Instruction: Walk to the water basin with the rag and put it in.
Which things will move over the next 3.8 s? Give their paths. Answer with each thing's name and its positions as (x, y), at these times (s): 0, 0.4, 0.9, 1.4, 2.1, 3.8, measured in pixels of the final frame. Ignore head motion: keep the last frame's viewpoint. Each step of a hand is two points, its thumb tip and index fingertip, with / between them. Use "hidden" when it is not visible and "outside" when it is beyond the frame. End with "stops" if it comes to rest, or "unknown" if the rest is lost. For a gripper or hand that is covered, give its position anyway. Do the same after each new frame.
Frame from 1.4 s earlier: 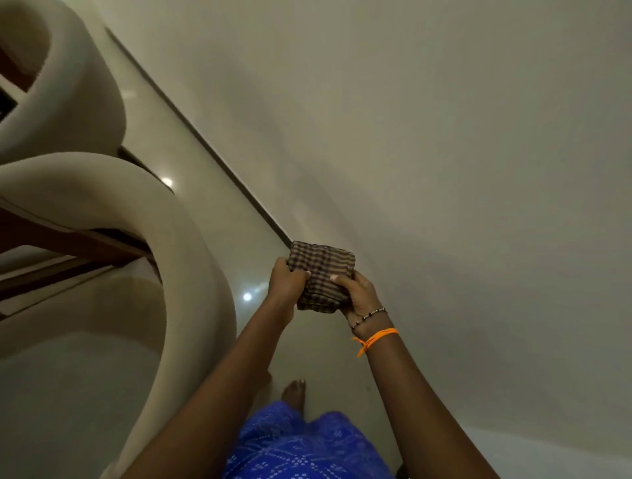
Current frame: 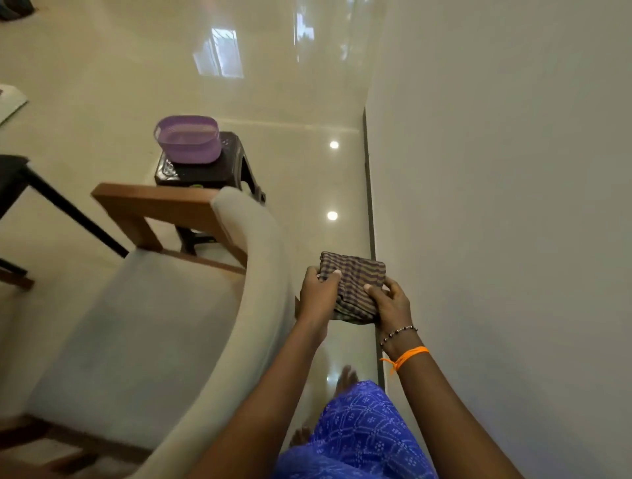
brown checkered rag: (353, 287) (341, 182) (312, 120) (246, 62) (162, 44) (105, 105)
left hand: (335, 270)/(335, 271) (326, 174)/(325, 174) (298, 114)/(297, 111) (235, 54)/(232, 57) (162, 48)/(150, 50) (115, 90)/(124, 107)
right hand: (364, 290)/(370, 277) (351, 181)/(353, 176) (318, 119)/(317, 122) (253, 59)/(253, 60) (169, 37)/(161, 40) (90, 106)/(102, 117)

